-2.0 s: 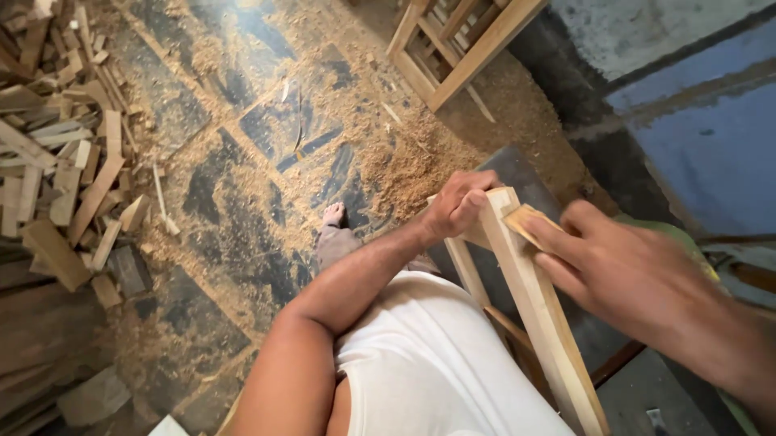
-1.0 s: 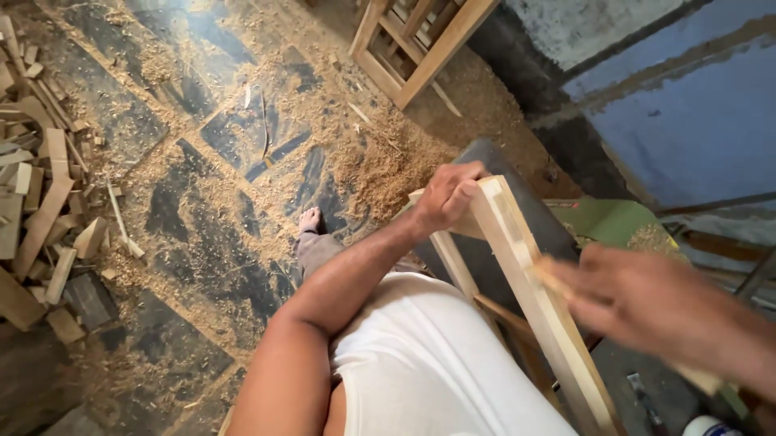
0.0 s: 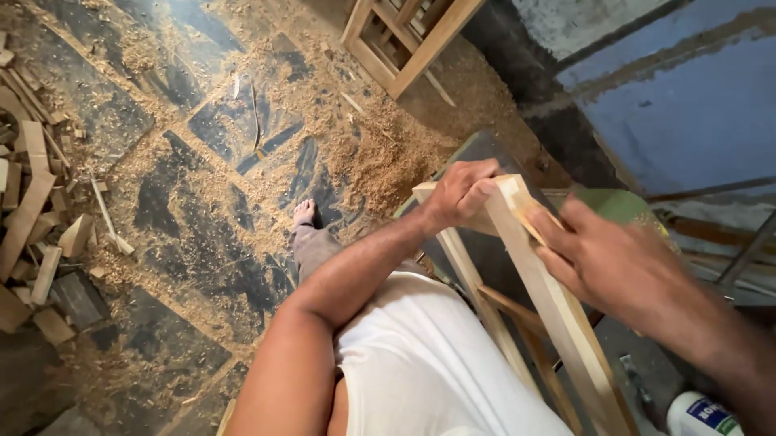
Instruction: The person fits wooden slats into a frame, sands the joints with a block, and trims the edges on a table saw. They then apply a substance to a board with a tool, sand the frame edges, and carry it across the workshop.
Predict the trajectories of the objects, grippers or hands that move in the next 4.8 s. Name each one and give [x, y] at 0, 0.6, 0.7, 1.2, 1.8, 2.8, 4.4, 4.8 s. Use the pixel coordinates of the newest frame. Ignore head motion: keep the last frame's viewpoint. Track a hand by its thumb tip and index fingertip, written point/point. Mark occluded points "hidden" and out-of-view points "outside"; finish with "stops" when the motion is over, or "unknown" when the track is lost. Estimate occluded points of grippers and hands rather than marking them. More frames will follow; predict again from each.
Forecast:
light wooden frame with slats: [552, 310] [552, 325] [552, 326] [573, 347] [580, 412] outside outside outside
flat wooden sanding block: [533, 220] [534, 236] [537, 247] [446, 375] outside outside outside outside
left hand: [491, 186]/[487, 187] [487, 188]/[486, 190] [486, 187]/[481, 189] [464, 195]/[479, 169] [539, 415]/[532, 414] outside outside outside
right hand: [542, 259]/[531, 217] [545, 269]/[530, 234] [546, 277]/[535, 242] [441, 398]/[443, 377] outside outside outside outside

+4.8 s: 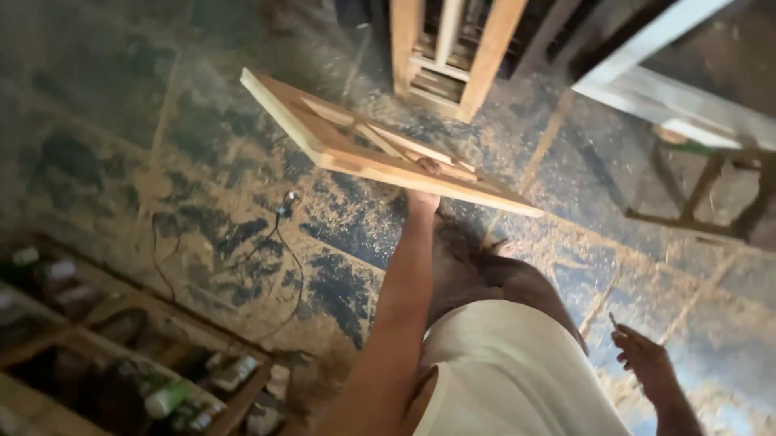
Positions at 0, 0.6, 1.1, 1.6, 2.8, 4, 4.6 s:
light wooden frame with slats: [382, 151] [417, 146] [391, 134] [335, 150] [381, 198] [276, 36] outside
flat wooden sanding block: [616, 325] [588, 344] [579, 331] [570, 318] [497, 268] [491, 246] [476, 239]
left hand: [403, 162]/[423, 166] [306, 141]/[290, 100] [356, 141]/[351, 138] [372, 229]/[375, 231] [417, 212]/[400, 203] outside/[283, 16] outside
right hand: [621, 341]/[616, 328] [596, 362]/[589, 350] [594, 368]/[586, 359] [571, 325]/[567, 321] [496, 273]/[500, 265] [482, 251]/[493, 240] [466, 245]/[480, 242]

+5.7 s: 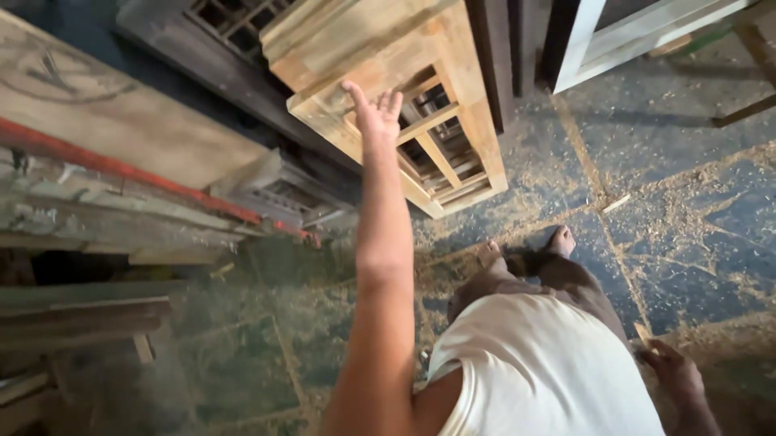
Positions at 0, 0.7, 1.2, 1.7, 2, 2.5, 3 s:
light wooden frame with slats: [418, 121] [403, 85] [403, 85] hidden hidden hidden hidden
flat wooden sanding block: [645, 335] [657, 350] outside outside outside outside outside
left hand: [343, 90]/[359, 95] [495, 227]/[491, 230] [602, 176]/[584, 175] outside outside outside outside
right hand: [641, 352]/[650, 341] [652, 363]/[665, 352] [772, 374]/outside outside outside outside outside

